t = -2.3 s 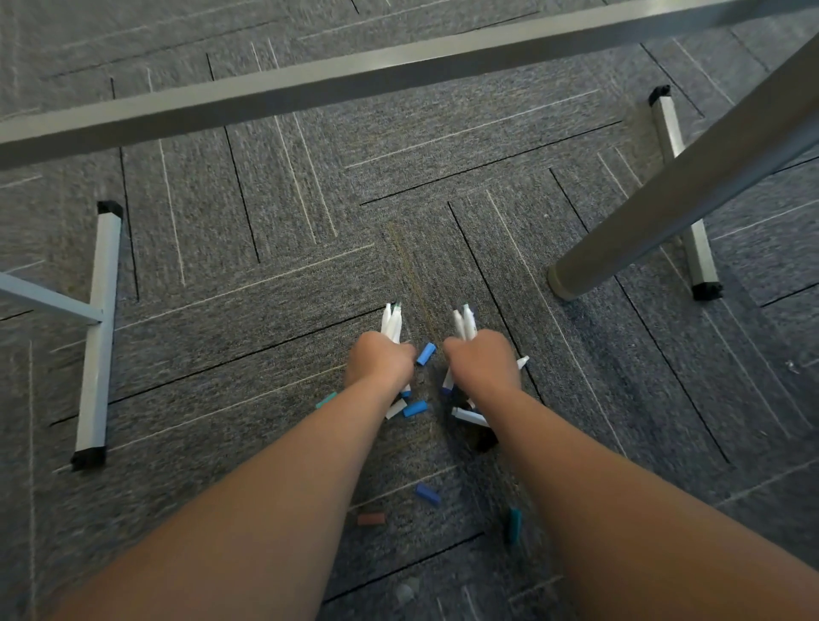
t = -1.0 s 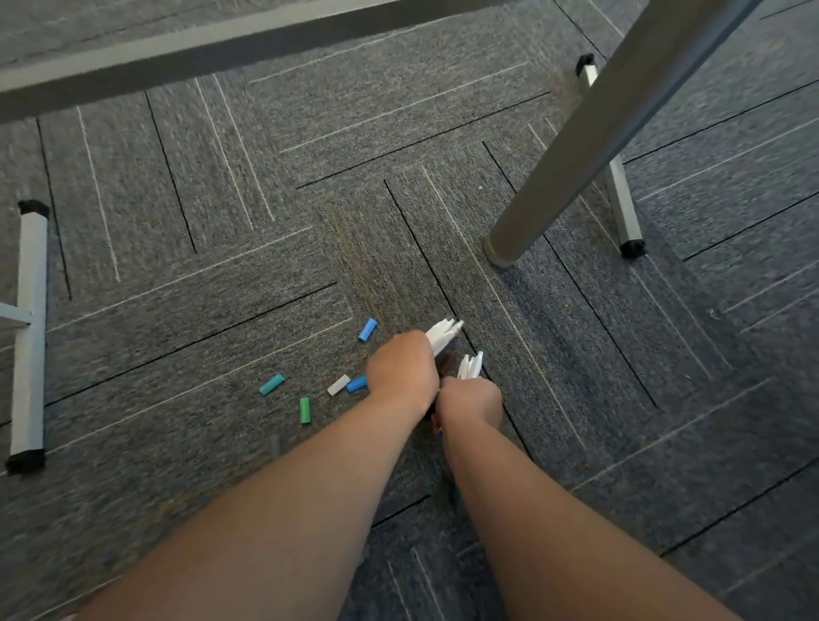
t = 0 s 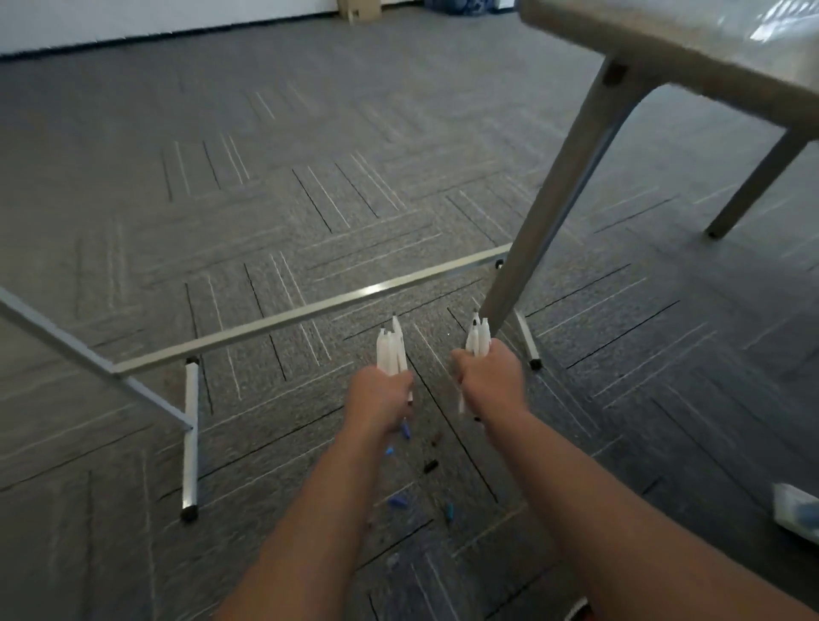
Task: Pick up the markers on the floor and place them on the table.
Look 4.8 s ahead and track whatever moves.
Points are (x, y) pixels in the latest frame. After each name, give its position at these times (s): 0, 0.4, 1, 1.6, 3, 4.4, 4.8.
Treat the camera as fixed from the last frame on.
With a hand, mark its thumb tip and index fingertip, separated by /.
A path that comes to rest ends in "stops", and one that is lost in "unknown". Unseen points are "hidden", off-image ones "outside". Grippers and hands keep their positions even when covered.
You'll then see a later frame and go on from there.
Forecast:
bunch of white markers: (392, 357) (504, 261) outside outside hidden hidden hidden
bunch of white markers: (476, 346) (726, 216) outside outside hidden hidden hidden
left hand: (410, 379)/(397, 383) (557, 293)/(512, 283) outside outside outside (398, 494)/(405, 490) (398, 504)/(401, 496)
right hand: (457, 346)/(464, 357) (672, 229)/(677, 260) outside outside unknown

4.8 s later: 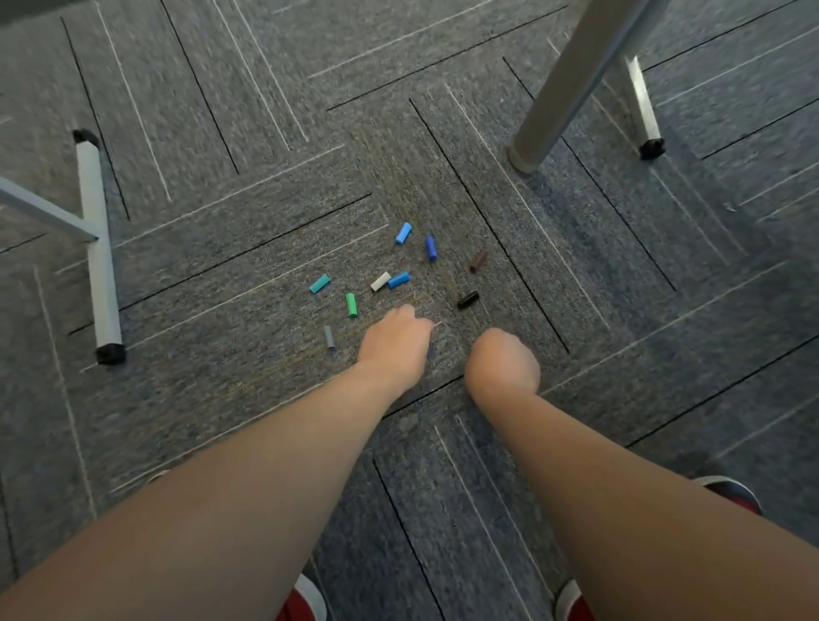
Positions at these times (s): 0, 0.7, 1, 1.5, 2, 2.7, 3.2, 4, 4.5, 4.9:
left hand: (417, 350)/(422, 341) (377, 362)/(373, 347) (368, 367)/(375, 359) (406, 291)/(405, 300) (417, 256)/(423, 265) (432, 246)/(428, 252) (378, 209)/(371, 232) (324, 273)/(324, 256) (307, 293)/(312, 281) (323, 291)/(325, 289)
right hand: (489, 361)/(488, 359) (427, 336)/(425, 338) (422, 326)/(423, 329) (473, 290)/(480, 313) (479, 277)/(484, 288) (476, 268)/(482, 268) (422, 216)/(441, 239) (403, 257)/(411, 255) (402, 260)/(412, 252) (411, 280)/(412, 259)

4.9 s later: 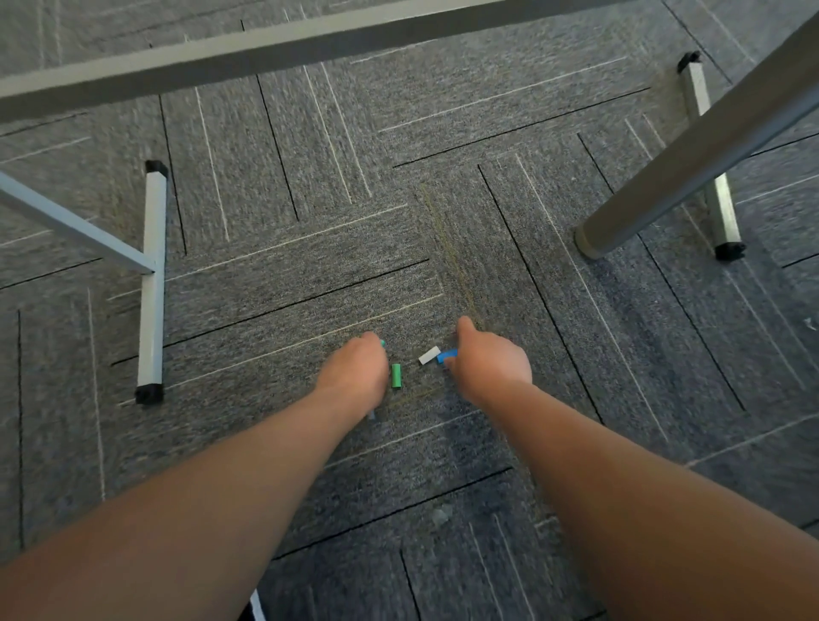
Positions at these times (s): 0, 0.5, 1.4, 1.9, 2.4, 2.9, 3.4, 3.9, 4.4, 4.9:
bright blue cap: (447, 356) hidden hidden hidden (439, 340) (655, 28) hidden hidden hidden hidden
green cap: (397, 375) (397, 375) hidden hidden hidden (527, 144) hidden hidden hidden hidden
left hand: (370, 358)/(372, 356) (383, 367)/(378, 368) (362, 382)/(362, 383) (360, 413)/(362, 399) (392, 389)/(387, 402) (495, 141)/(509, 117) unknown
right hand: (462, 358)/(465, 336) (461, 369)/(458, 357) (434, 365)/(430, 367) (435, 371)/(439, 387) (434, 351)/(441, 369) (607, 53)/(607, 121) unknown

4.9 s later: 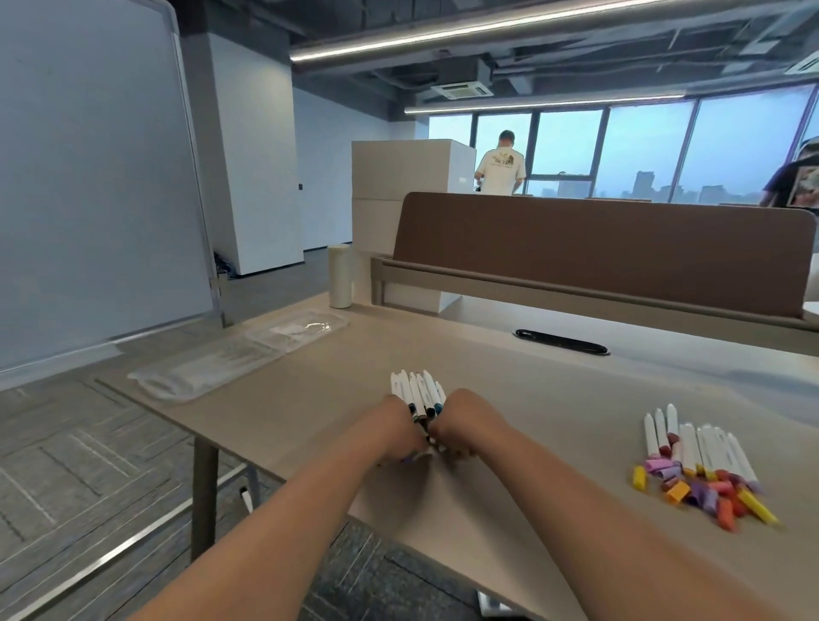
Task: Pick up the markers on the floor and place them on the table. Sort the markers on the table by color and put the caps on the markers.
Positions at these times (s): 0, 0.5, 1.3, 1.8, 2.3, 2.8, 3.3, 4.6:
indigo cap: (363, 462) (404, 470) (413, 460) stops
white marker with lavender end: (742, 458) (742, 458) (742, 458) (742, 458) (742, 458) (742, 458) (744, 462) (723, 427)
left hand: (421, 441)/(415, 442) (418, 468)/(399, 431) (404, 434)/(399, 421) (427, 421)/(430, 437) (636, 425)/(637, 447) (733, 431)/(740, 449) (697, 428)/(680, 434) (667, 452)/(680, 454)
right hand: (440, 433)/(443, 436) (431, 444)/(439, 446) (456, 454)/(461, 452) (489, 433)/(484, 428) (679, 450)/(664, 467) (799, 479)/(792, 488) (762, 465)/(768, 478) (729, 421)/(737, 438)

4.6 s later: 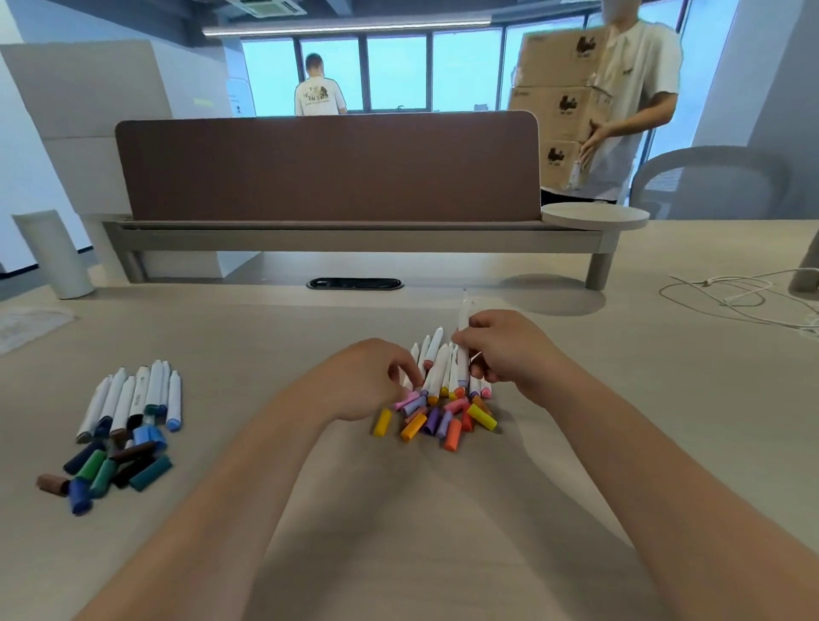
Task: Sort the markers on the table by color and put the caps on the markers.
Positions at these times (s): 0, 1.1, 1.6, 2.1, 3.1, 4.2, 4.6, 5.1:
white marker with lavender end: (462, 343) (455, 349) (451, 354) (439, 378) (517, 357) (541, 396) stops
lavender cap: (413, 405) (422, 395) (410, 309) (404, 317) (498, 322) hidden hidden hidden
white marker with pink end: (484, 383) (484, 383) (484, 383) (484, 383) (484, 383) (484, 355) (485, 348) (474, 344)
coral pink cap: (457, 403) (457, 403) (457, 403) (457, 403) (457, 403) (457, 403) (464, 401) (431, 341)
left hand: (408, 385)/(421, 383) (430, 389)/(408, 407) (412, 309)/(417, 298) (399, 314)/(401, 304) (432, 317)/(435, 314) (462, 389)/(443, 400) (454, 417)/(436, 431) (426, 356)/(425, 366)
right hand: (459, 337)/(464, 353) (449, 343)/(450, 359) (442, 340)/(456, 363) (426, 363)/(432, 386) (506, 345)/(517, 371) (489, 359)/(492, 373) (485, 348)/(484, 359) (469, 340)/(472, 350)

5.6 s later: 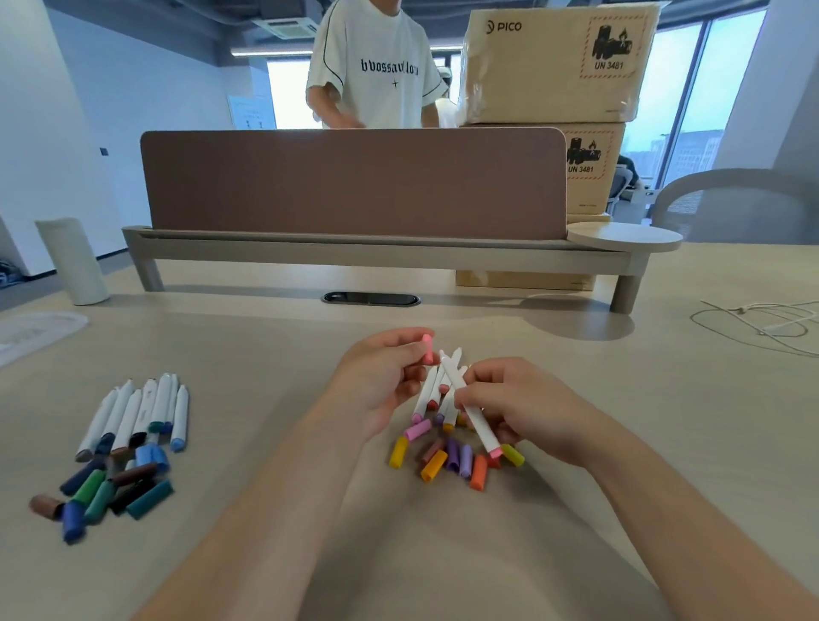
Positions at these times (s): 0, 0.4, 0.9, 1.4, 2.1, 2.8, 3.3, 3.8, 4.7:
white marker with pink end: (470, 405) (473, 395) (474, 398) (475, 399) (540, 394) (547, 416) (552, 431) (552, 431) hidden
coral pink cap: (427, 347) (431, 344) (428, 349) (439, 357) (517, 361) hidden hidden hidden hidden
white marker with orange end: (484, 394) (484, 394) (484, 394) (484, 394) (484, 394) (488, 388) (491, 383) (500, 376) (465, 385)
red-orange cap: (479, 471) (479, 471) (479, 471) (479, 471) (479, 471) (479, 471) (479, 471) (481, 471) (420, 346)
left hand: (427, 348)/(432, 338) (431, 346)/(434, 349) (410, 348)/(426, 345) (421, 342)/(429, 343) (459, 359)/(464, 340) (427, 342)/(446, 353) (457, 370)/(451, 388) (485, 489)/(482, 455) (406, 352)/(418, 348)
right hand: (459, 391)/(466, 412) (456, 381)/(459, 398) (456, 384)/(457, 401) (455, 385)/(455, 402) (527, 384)/(550, 406) (461, 386)/(488, 393) (486, 375)/(496, 393) (499, 380)/(514, 398) (476, 398)/(460, 390)

